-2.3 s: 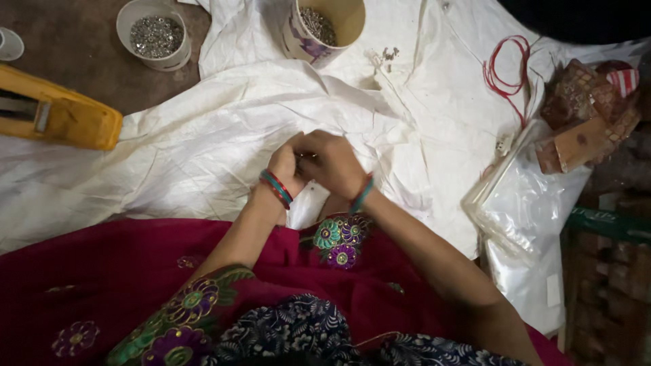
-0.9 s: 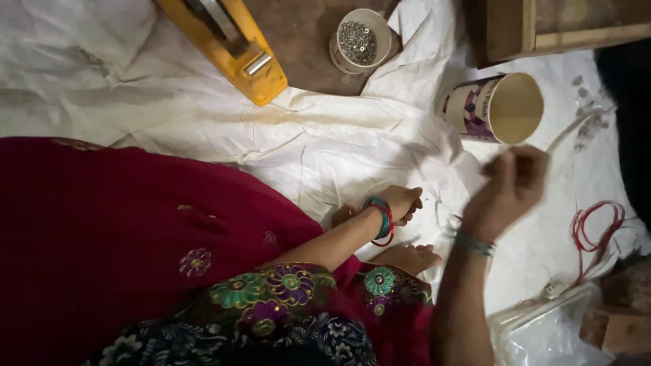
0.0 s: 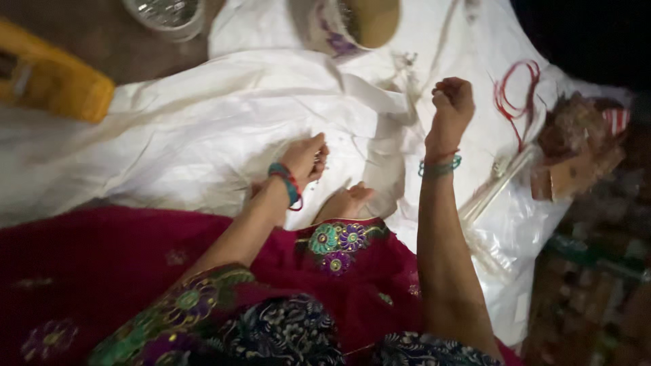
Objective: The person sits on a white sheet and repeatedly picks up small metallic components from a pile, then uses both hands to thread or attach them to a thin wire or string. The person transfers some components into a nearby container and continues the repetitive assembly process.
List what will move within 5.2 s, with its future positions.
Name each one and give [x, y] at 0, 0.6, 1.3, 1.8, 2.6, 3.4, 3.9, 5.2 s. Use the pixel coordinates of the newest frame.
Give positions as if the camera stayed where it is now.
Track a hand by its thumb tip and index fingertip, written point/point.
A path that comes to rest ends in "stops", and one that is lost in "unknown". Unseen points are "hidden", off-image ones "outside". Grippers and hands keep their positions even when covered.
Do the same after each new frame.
right hand: [438, 89]/[445, 73] [399, 84]/[400, 78] [399, 88]/[404, 79] [408, 73]/[412, 65] [406, 45]/[409, 42] [446, 20]/[448, 16] [424, 11]/[426, 7] [413, 35]/[416, 32]

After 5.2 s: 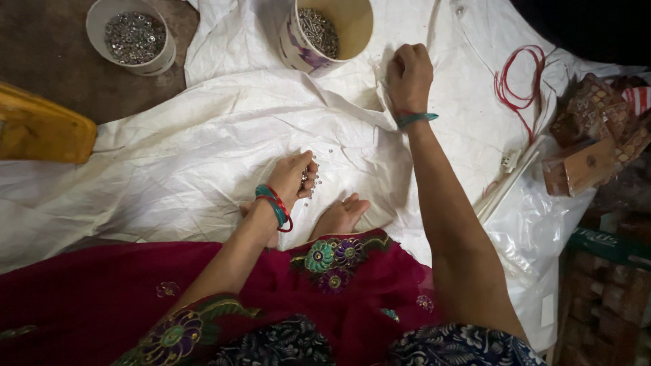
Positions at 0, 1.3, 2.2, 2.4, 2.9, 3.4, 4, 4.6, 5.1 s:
handful of small metal screws: [304, 178] [302, 178] [313, 164] [312, 164] [302, 193] [315, 224] [308, 228] [307, 210] [309, 225]
left hand: [311, 154]/[312, 169] [304, 150]/[309, 161] [308, 136]/[323, 156] [305, 135]/[325, 154] [299, 151]/[319, 159] [325, 203]/[331, 212] [322, 208]/[320, 214] [333, 214]/[331, 219] [328, 206]/[322, 213]
right hand: [392, 53]/[394, 51] [403, 79]/[407, 70] [403, 88]/[395, 82] [400, 81]/[396, 78] [299, 187]/[297, 180] [327, 210]/[330, 208] [331, 217]/[329, 208] [355, 213]/[337, 203] [334, 216]/[332, 209]

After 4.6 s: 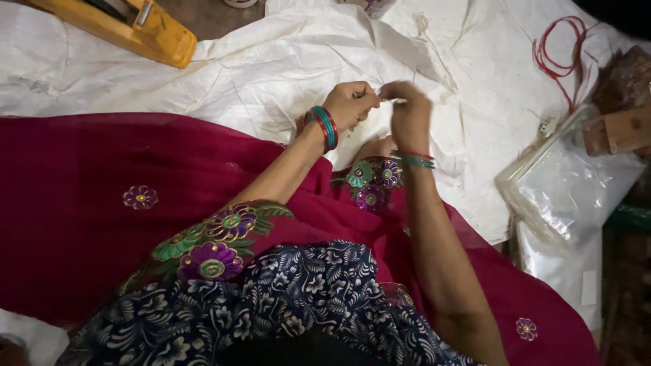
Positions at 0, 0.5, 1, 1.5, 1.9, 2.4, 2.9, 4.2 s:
handful of small metal screws: [356, 95] [356, 112] [330, 102] [345, 99] [357, 96] stops
left hand: [380, 98]/[376, 106] [375, 93]/[369, 101] [357, 98]/[355, 107] [359, 104]/[350, 115] [372, 95]/[369, 106] [370, 95]/[366, 106] [372, 93]/[368, 102] [374, 87]/[368, 94]
right hand: [398, 108]/[383, 95] [381, 97]/[380, 91] [351, 104]/[355, 97] [357, 100]/[357, 95] [378, 104]/[376, 101] [375, 108]/[377, 100] [379, 108]/[375, 101] [384, 103]/[382, 94]

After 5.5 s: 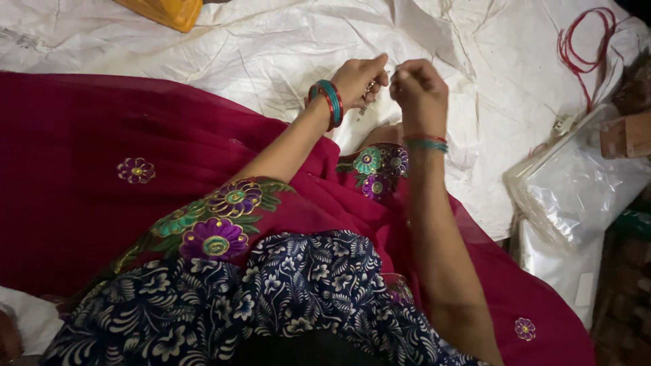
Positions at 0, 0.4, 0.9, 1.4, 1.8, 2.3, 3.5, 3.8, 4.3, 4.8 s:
handful of small metal screws: [370, 87] [369, 102] [375, 91] [370, 76] [375, 77] [372, 71] [372, 75] [371, 74] [371, 72] [375, 75]
left hand: [387, 53]/[386, 83] [378, 44]/[382, 96] [394, 73]/[389, 91] [392, 76]/[387, 86] [395, 79]/[391, 83] [392, 68]/[394, 77] [393, 77]/[388, 87] [389, 75]/[382, 84] [390, 73]/[383, 84] [396, 81]/[389, 82]
right hand: [399, 75]/[399, 71] [377, 87]/[380, 80] [397, 80]/[399, 76] [413, 89]/[401, 75] [410, 98]/[399, 83] [399, 83]/[399, 76] [392, 85]/[397, 74] [392, 87]/[397, 77] [395, 77]/[396, 74] [398, 73]/[400, 71]

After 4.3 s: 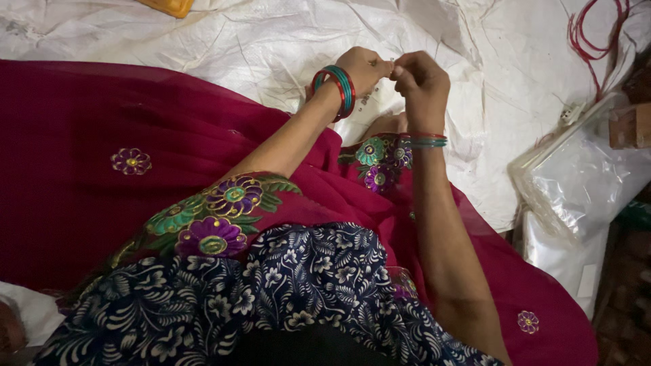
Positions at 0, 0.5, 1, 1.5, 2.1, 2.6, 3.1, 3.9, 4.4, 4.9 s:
left hand: [393, 64]/[385, 76] [399, 73]/[392, 73] [392, 64]/[385, 72] [391, 66]/[383, 72] [388, 63]/[380, 68] [390, 61]/[380, 66] [388, 46]/[394, 68] [397, 63]/[392, 79] stops
right hand: [398, 69]/[399, 66] [401, 64]/[403, 62] [396, 81]/[393, 70] [410, 76]/[407, 68] [394, 81]/[392, 69] [398, 78]/[397, 65] [421, 63]/[422, 57] [402, 72]/[404, 74] [406, 75]/[406, 67] [392, 86]/[392, 77]

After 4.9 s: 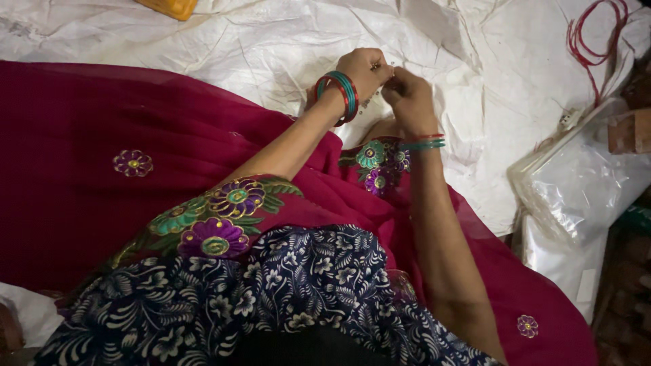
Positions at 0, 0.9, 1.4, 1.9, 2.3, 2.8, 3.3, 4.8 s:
handful of small metal screws: [374, 68] [371, 65] [371, 67] [373, 79] [370, 92] [372, 72] stops
left hand: [393, 67]/[384, 72] [389, 64]/[379, 66] [388, 64]/[378, 67] [394, 52]/[390, 73] [387, 53]/[387, 78] [394, 65]/[389, 84] [393, 68]/[384, 78] [388, 67]/[381, 75]
right hand: [390, 87]/[390, 78] [392, 82]/[392, 69] [387, 87]/[387, 74] [399, 72]/[400, 68] [380, 77]/[388, 70] [396, 75]/[401, 74] [402, 81]/[404, 70] [384, 87]/[383, 77]

